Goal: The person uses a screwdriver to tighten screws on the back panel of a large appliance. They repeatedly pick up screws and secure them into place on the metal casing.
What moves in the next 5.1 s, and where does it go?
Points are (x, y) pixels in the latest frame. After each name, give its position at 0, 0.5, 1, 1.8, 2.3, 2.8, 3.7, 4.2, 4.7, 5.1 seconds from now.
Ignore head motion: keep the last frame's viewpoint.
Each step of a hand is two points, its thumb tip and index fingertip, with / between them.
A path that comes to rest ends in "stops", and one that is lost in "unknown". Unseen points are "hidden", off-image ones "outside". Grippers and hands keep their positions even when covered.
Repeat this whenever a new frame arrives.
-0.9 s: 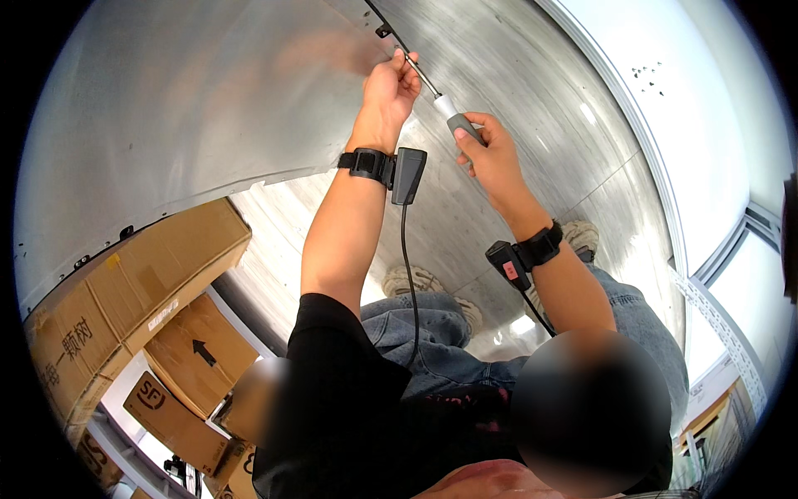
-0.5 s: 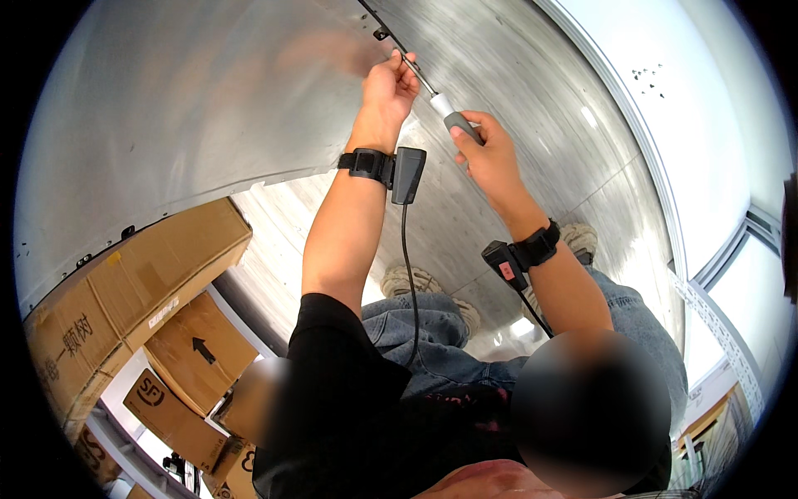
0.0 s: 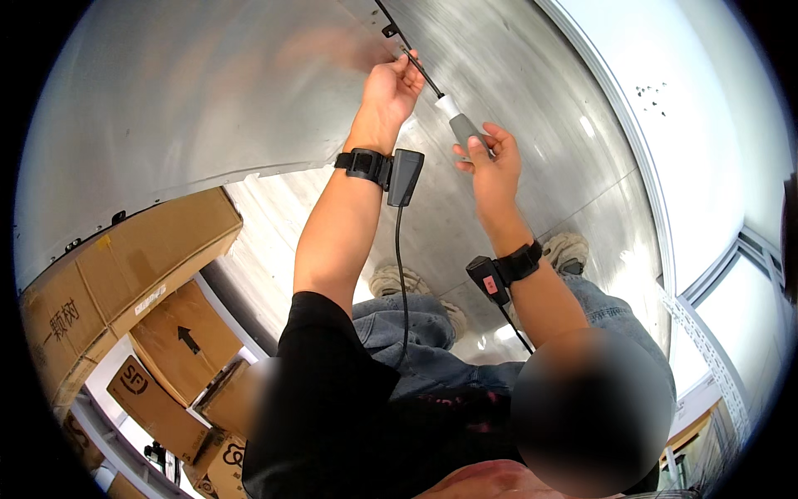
gray and white screwdriver: (448, 106) (449, 104) (453, 102) (450, 104) (448, 103) (446, 104) (450, 102) (444, 106) (449, 118) (570, 50)
left hand: (402, 57)/(411, 53) (404, 55)/(411, 52) (406, 55)/(409, 52) (403, 54)/(412, 50) (403, 54)/(410, 51) (403, 53)/(411, 50) (409, 63)/(418, 59) (416, 57)/(420, 57) (424, 64)/(421, 59) (498, 22)/(500, 33)
right hand: (473, 136)/(484, 126) (487, 132)/(482, 135) (498, 130)/(486, 136) (493, 130)/(483, 133) (480, 133)/(476, 139) (479, 137)/(462, 149) (496, 131)/(466, 144) (466, 128)/(462, 140) (471, 143)/(465, 152) (614, 71)/(616, 75)

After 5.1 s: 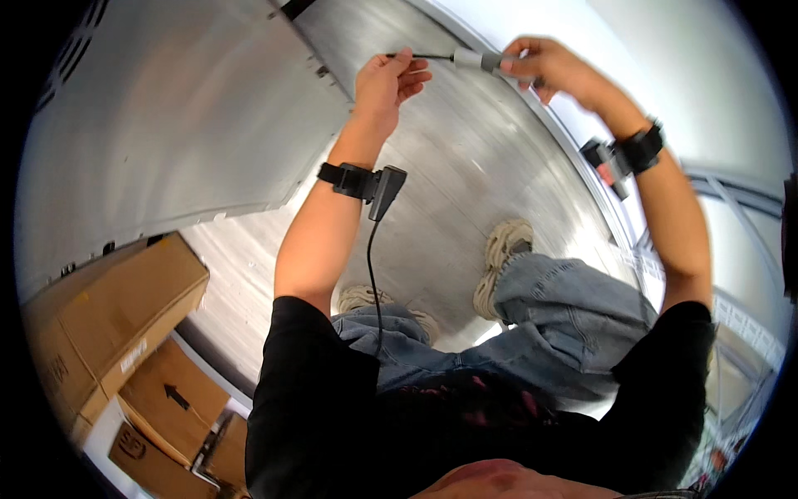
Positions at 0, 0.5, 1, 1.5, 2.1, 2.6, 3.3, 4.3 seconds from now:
gray and white screwdriver: (466, 59) (585, 130) (593, 171) (584, 140) (424, 125) (379, 153) (315, 192) (317, 230)
small black screw: hidden hidden hidden hidden (335, 133) (309, 180) (291, 206) hidden
left hand: (408, 50)/(411, 58) (540, 87)/(534, 91) (547, 91)/(547, 84) (534, 72)/(535, 73) (327, 139)/(324, 131) (302, 184)/(298, 178) (290, 213)/(286, 206) (273, 193)/(278, 184)
right hand: (504, 65)/(509, 69) (608, 143)/(601, 144) (605, 193)/(601, 190) (598, 163)/(594, 158) (462, 126)/(455, 121) (411, 141)/(408, 141) (334, 176)/(345, 169) (334, 251)/(341, 240)

